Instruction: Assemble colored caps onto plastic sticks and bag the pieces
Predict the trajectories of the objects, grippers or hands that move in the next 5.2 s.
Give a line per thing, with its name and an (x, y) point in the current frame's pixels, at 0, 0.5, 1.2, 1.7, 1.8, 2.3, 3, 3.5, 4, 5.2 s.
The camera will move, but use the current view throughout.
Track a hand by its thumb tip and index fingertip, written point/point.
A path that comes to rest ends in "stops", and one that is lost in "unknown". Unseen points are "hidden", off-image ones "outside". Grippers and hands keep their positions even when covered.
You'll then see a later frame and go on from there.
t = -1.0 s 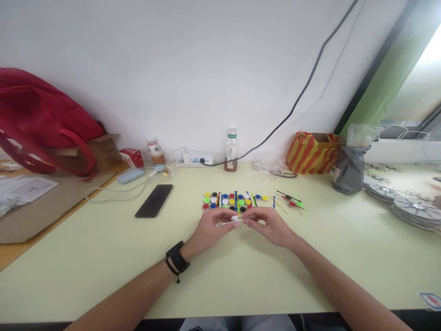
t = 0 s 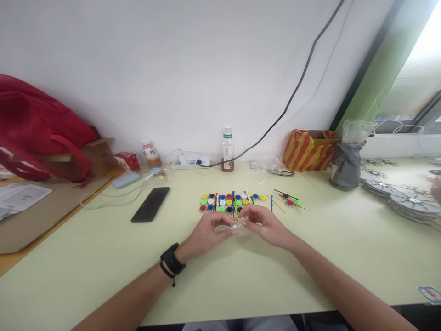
white plastic stick: (238, 224) (237, 227) (236, 222) (238, 224) (238, 224) (239, 225) (238, 225) (237, 222) (279, 189) hidden
left hand: (237, 232)/(237, 228) (237, 228)/(238, 224) (234, 221)/(232, 215) (235, 223)/(232, 217) (236, 223)/(233, 218) (236, 224)/(234, 218) (236, 225)/(234, 219) (238, 232)/(234, 225) (235, 222)/(235, 217) (239, 231)/(238, 233)
right hand: (240, 223)/(240, 221) (243, 215)/(241, 215) (244, 216)/(253, 236) (243, 215)/(254, 227) (240, 220)/(244, 221) (245, 220)/(244, 193) (239, 222)/(238, 222) (238, 224)/(238, 221) (283, 187)/(283, 187) (277, 201)/(277, 206)

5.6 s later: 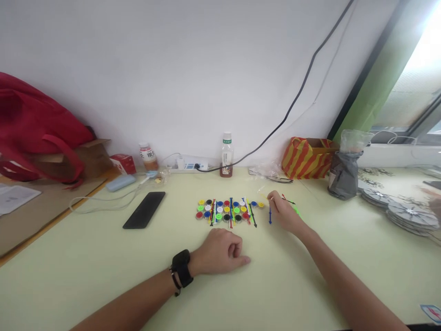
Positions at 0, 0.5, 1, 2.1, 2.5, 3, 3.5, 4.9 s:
yellow plastic stick: hidden hidden (245, 223) (247, 223) (240, 226) (239, 224) (239, 226) (238, 231)
yellow cap: (261, 205) (261, 208) hidden (231, 220) (233, 226) (233, 224) (234, 227) (236, 226)
left hand: (247, 265)/(234, 263) (246, 246)/(236, 252) (238, 226)/(241, 219) (234, 221)/(235, 214) (240, 234)/(243, 224) (235, 229)/(240, 224) (238, 233)/(240, 227) (236, 231)/(234, 224)
right hand: (271, 202)/(267, 203) (266, 210)/(261, 207) (246, 227)/(242, 224) (246, 220)/(247, 225) (239, 229)/(239, 230) (242, 224)/(242, 228) (243, 223)/(242, 225) (240, 229)/(239, 226)

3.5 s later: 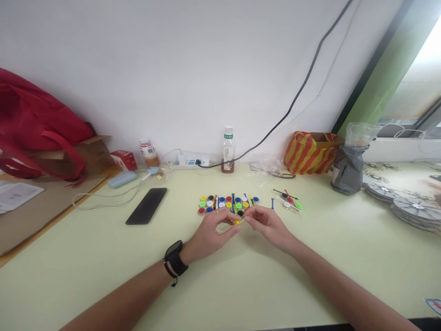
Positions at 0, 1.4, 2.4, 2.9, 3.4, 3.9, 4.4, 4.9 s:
yellow plastic stick: (241, 221) (240, 226) hidden hidden hidden hidden (284, 202) (284, 202)
yellow cap: (237, 222) (239, 221) hidden hidden hidden hidden (282, 201) (282, 201)
blue plastic stick: (272, 204) (272, 204) (272, 204) (272, 209) (267, 204) (261, 197) (251, 217) (236, 218)
blue cap: (256, 200) (256, 200) (256, 200) (256, 200) (256, 200) (248, 211) (239, 224) (237, 220)
left hand: (240, 228)/(243, 222) (238, 226)/(236, 219) (239, 227)/(239, 227) (240, 228)/(240, 229) (241, 228)/(240, 230) (240, 226)/(240, 223) (240, 223)/(241, 219) (238, 220)/(239, 215)
right hand: (246, 218)/(244, 220) (242, 224)/(241, 221) (283, 208)/(283, 211) (277, 210)/(275, 213) (265, 200)/(261, 196) (261, 206)/(262, 207) (248, 221)/(245, 217) (247, 223)/(238, 209)

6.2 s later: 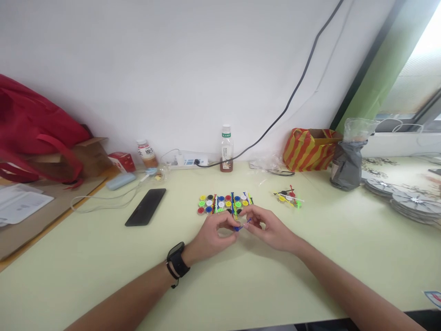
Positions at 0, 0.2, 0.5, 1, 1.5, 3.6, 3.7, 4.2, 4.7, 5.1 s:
blue plastic stick: (241, 226) (239, 231) (240, 226) (241, 224) (244, 222) (271, 204) stops
blue cap: (236, 228) (240, 225) (239, 220) (239, 221) (243, 221) (270, 204) stops
clear plastic bag: (260, 176) (260, 176) (260, 176) (260, 176) (260, 176) (260, 176) (260, 176) (264, 171) (264, 166) (235, 157)
left hand: (238, 235)/(240, 231) (240, 230)/(240, 225) (239, 225)/(237, 217) (239, 228)/(236, 219) (242, 230)/(238, 215) unknown
right hand: (245, 226)/(242, 219) (247, 217)/(243, 206) (251, 214)/(244, 198) (242, 222)/(244, 227) (243, 221)/(244, 221) (257, 192)/(254, 189) (257, 192)/(256, 189) (257, 186)/(259, 183) (259, 158)/(255, 153) (238, 177)/(238, 152)

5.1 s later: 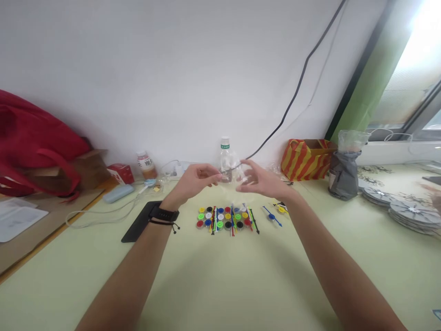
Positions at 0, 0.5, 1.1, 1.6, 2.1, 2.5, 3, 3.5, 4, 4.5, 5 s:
clear plastic bag: (236, 175) (228, 184) (231, 184) (232, 184) (233, 184) (234, 185) (232, 187) (231, 192) (231, 187) (232, 186) (236, 187)
left hand: (224, 178)/(221, 179) (216, 187)/(217, 183) (219, 184)/(224, 180) (219, 182)/(225, 184) (220, 183)/(227, 181) (220, 185)/(228, 183) (221, 184)/(229, 181) (230, 191)/(238, 184) (224, 178)/(221, 165) (228, 180)/(221, 157) (233, 205)/(239, 174)
right hand: (238, 190)/(238, 164) (242, 184)/(245, 176) (237, 179)/(240, 185) (241, 178)/(240, 178) (247, 180)/(241, 180) (243, 185)/(243, 188) (243, 186)/(239, 186) (247, 206)/(227, 193) (256, 172)/(232, 177) (252, 170)/(230, 175) (240, 179)/(228, 185)

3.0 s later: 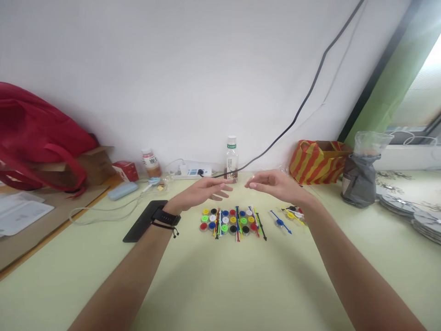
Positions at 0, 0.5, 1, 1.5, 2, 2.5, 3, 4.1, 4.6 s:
blue plastic stick: (280, 222) (280, 222) (280, 222) (280, 222) (280, 222) (280, 222) (280, 222) (257, 178) hidden
blue cap: (280, 222) (280, 222) (280, 222) (280, 222) (280, 222) (280, 222) (280, 222) (259, 177) hidden
clear plastic bag: (239, 188) (238, 194) (237, 189) (239, 188) (243, 189) (251, 186) (251, 187) stops
left hand: (228, 185)/(236, 182) (237, 193)/(245, 185) (230, 179)/(227, 164) (235, 181)/(228, 157) (239, 208)/(247, 175) (229, 205)/(226, 169) (228, 208)/(228, 173) (230, 207)/(236, 185) (230, 204)/(238, 186)
right hand: (251, 189)/(247, 188) (255, 210)/(234, 196) (266, 173)/(239, 178) (262, 171)/(237, 176) (249, 181)/(235, 187) (290, 170)/(281, 172) (291, 176)/(282, 172) (267, 169)/(269, 169) (271, 186)/(272, 189)

